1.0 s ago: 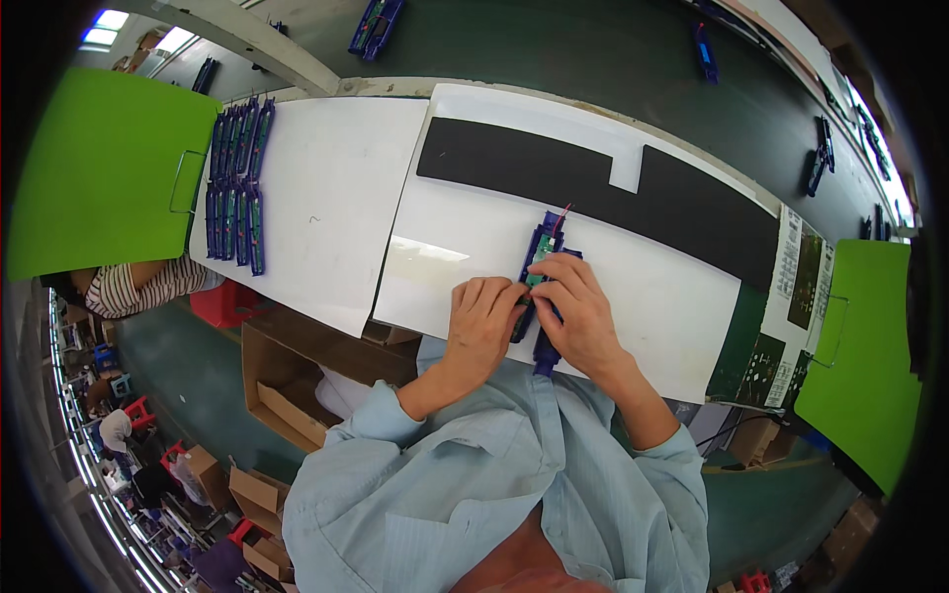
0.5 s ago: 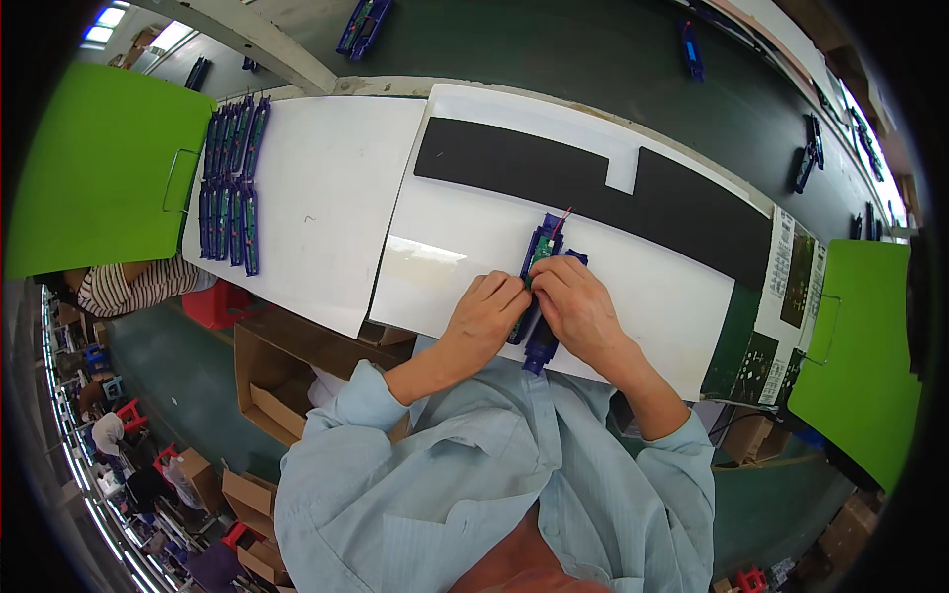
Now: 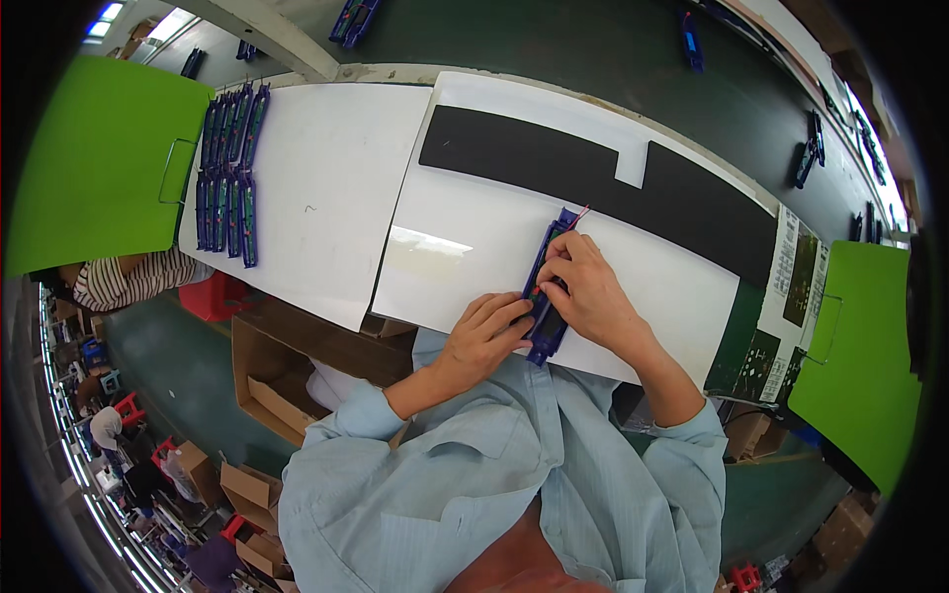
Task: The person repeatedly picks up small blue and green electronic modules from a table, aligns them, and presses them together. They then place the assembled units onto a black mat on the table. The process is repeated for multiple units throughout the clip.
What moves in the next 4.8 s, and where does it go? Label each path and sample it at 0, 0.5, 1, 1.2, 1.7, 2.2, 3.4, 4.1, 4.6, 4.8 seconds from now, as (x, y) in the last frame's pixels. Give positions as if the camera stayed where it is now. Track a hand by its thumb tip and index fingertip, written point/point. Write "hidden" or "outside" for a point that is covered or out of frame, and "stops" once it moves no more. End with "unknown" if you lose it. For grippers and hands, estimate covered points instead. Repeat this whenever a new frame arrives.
blue housing with green circuit board: (546, 273) (539, 268) (544, 267) (555, 264) (582, 25) outside stops
blue housing with battery: (558, 311) (556, 305) (565, 310) (571, 310) (639, 19) (550, 13) stops
blue housing with battery: (691, 40) (691, 40) (691, 40) (691, 40) (691, 40) (668, 10) (607, 272) (586, 283) stops
blue housing with green circuit board: (804, 165) (804, 165) (804, 165) (804, 165) (804, 165) (804, 165) (569, 241) (558, 271) stops
left hand: (526, 348)/(530, 321) (528, 346)/(530, 321) (529, 350)/(531, 322) (527, 350)/(532, 323) (575, 113)/(578, 84) (593, 185)/(601, 167) (560, 268)/(559, 226) (590, 192)/(593, 141) (595, 195)/(597, 143) (589, 187)/(586, 145)
right hand: (548, 286)/(550, 283) (549, 296)/(544, 288) (560, 299)/(565, 268) (549, 335)/(576, 273) (598, 62)/(610, 45) (671, 49)/(683, 44) (569, 303)/(618, 258) (599, 156)/(609, 145) (611, 157)/(617, 152) (617, 162)/(625, 158)

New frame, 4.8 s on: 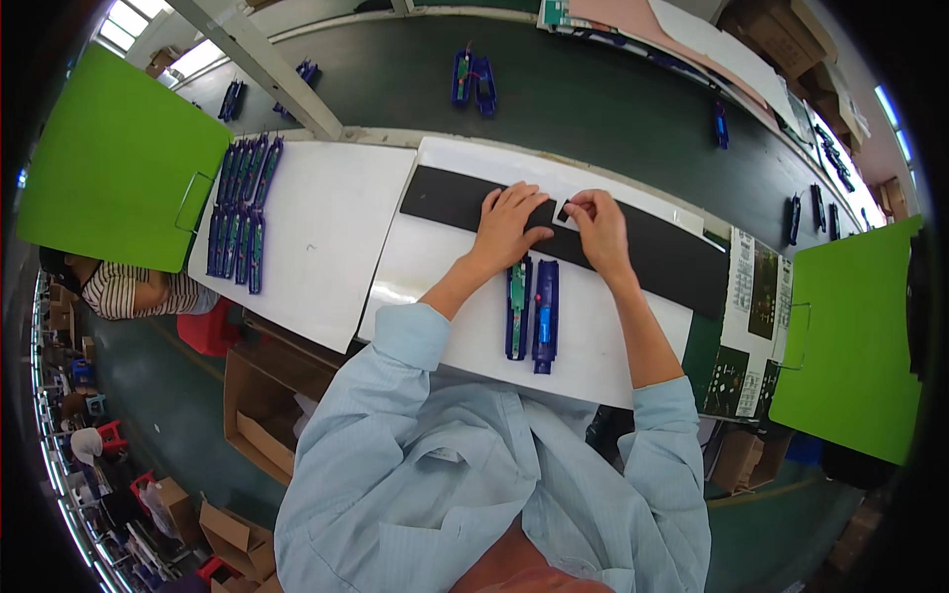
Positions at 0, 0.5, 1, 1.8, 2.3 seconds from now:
small black foam pad: (564, 212) (553, 319) (546, 320) hidden hidden
left hand: (546, 233)/(542, 197) (531, 388)/(548, 372) (527, 384)/(548, 371) (518, 309)/(517, 300) (522, 310)/(518, 304)
right hand: (568, 208)/(575, 204) (552, 328)/(555, 324) (551, 313)/(554, 296) (530, 311)/(530, 305) (528, 310)/(530, 301)

